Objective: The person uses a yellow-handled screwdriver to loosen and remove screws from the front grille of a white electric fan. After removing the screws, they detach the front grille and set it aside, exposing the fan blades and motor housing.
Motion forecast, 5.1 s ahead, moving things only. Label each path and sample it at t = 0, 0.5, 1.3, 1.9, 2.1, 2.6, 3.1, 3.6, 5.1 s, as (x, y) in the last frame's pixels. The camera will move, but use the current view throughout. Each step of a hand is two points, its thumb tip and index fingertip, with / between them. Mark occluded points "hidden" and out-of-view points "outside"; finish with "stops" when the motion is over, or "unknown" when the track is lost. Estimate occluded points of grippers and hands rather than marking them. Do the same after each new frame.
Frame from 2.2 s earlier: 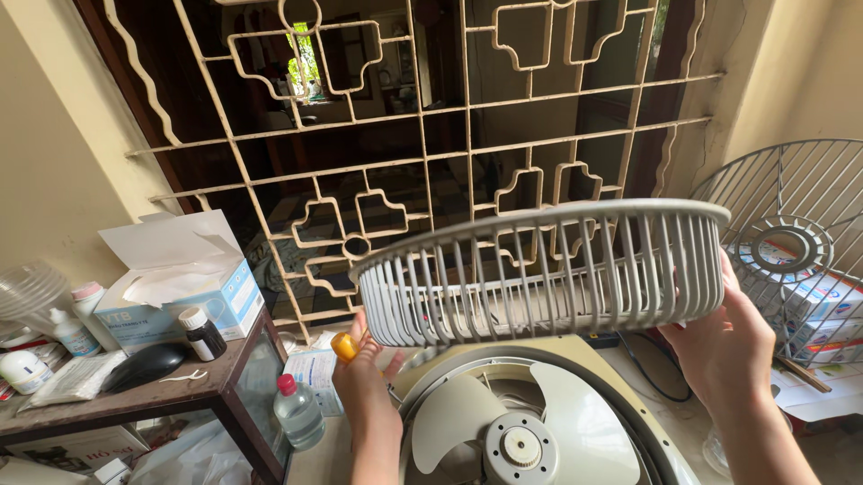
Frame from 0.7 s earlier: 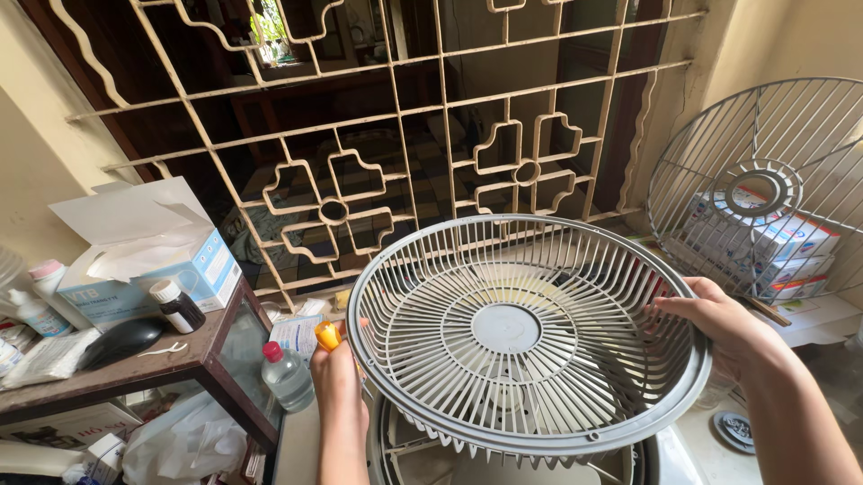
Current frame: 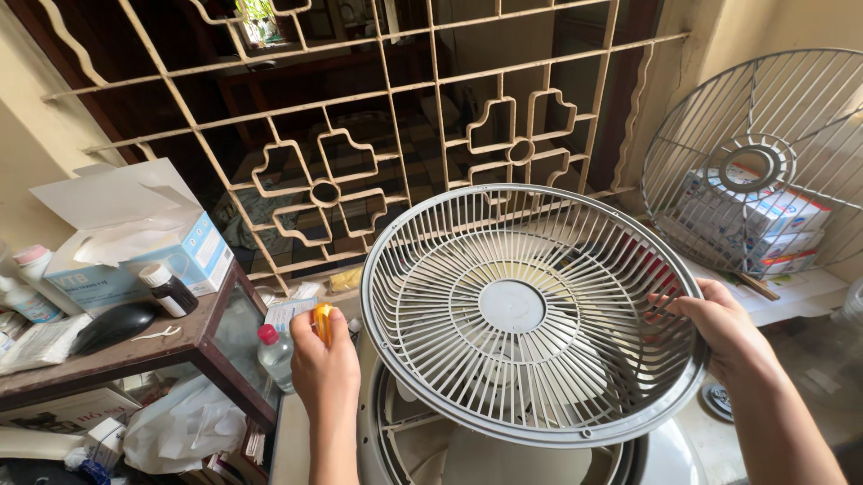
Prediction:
grey plastic fan grille: (523, 313) (526, 319) (505, 336) (501, 344) (498, 345) (495, 346) (497, 349) (494, 348) (505, 349)
yellow-handled screwdriver: (322, 321) (337, 342) (361, 369) (366, 375) (363, 375) (359, 377) (364, 375) (363, 370) (514, 347)
left hand: (334, 311)/(319, 313) (356, 315)/(361, 332) (378, 376)/(359, 364) (383, 385)/(363, 377) (377, 389)/(359, 373) (375, 391)/(353, 370) (381, 385)/(353, 366) (382, 373)/(353, 367) (497, 340)/(517, 330)
right hand: (668, 304)/(653, 285) (665, 316)/(658, 298) (634, 332)/(634, 307) (626, 335)/(625, 304) (616, 331)/(622, 306) (618, 327)/(621, 301) (618, 330)/(619, 302) (615, 331)/(633, 291) (581, 277)/(562, 294)

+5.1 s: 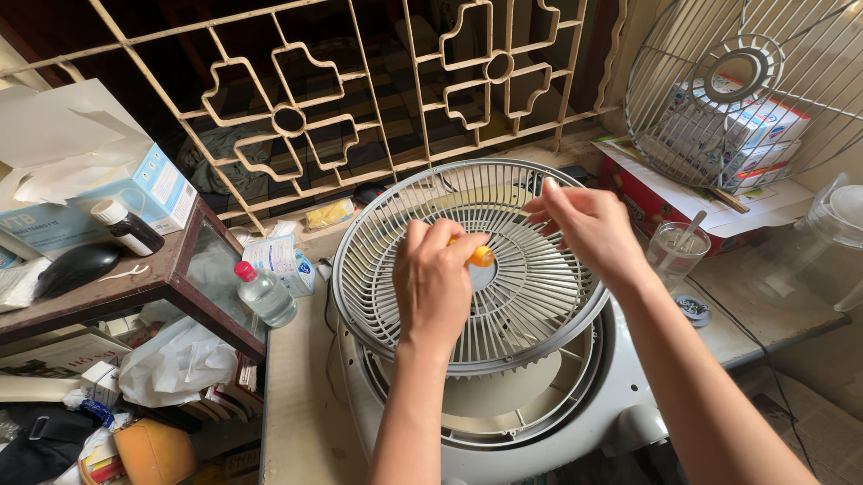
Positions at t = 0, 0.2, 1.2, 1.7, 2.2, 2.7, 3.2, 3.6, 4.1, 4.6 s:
yellow-handled screwdriver: (480, 256) (498, 253) (513, 254) (516, 247) (518, 252) (531, 252) (528, 237) (574, 229) (616, 224) (692, 239)
left hand: (464, 250)/(483, 239) (484, 246)/(501, 235) (500, 257)/(516, 233) (474, 232)/(476, 223) (474, 234)/(474, 227) (512, 247)/(516, 254) (528, 241)/(544, 261) (566, 232)/(575, 238) (613, 225)/(606, 216) (730, 257)/(680, 233)
right hand: (548, 185)/(530, 206) (539, 188)/(499, 231) (512, 211)/(506, 242) (513, 232)/(494, 238) (514, 239)/(505, 249) (523, 256)/(525, 256) (531, 252)/(531, 253) (574, 247)/(581, 244) (614, 242)/(621, 237) (690, 260)/(707, 246)

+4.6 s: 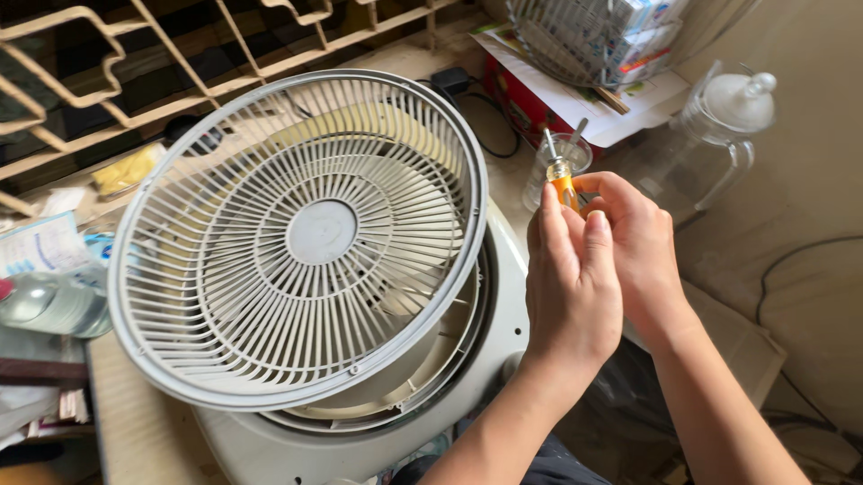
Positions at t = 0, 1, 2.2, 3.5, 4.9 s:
yellow-handled screwdriver: (562, 185) (581, 238) (532, 231) (510, 210) (510, 210)
left hand: (600, 216)/(549, 180) (617, 260)/(561, 244) (566, 237)/(552, 247) (535, 208)/(528, 233) (533, 198)/(515, 219)
right hand: (560, 212)/(578, 190) (576, 269)/(588, 249) (530, 249)/(542, 242) (513, 239)/(525, 231) (524, 221)/(539, 231)

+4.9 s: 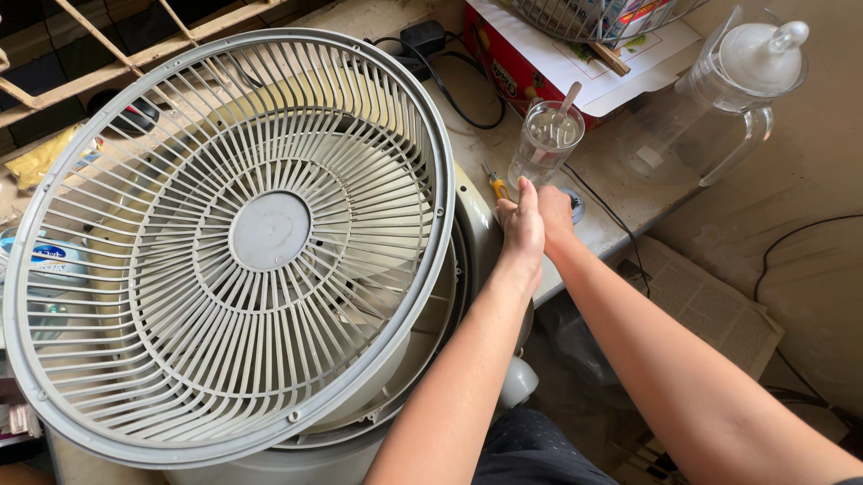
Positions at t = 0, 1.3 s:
left hand: (524, 178)/(505, 199) (533, 170)/(524, 168)

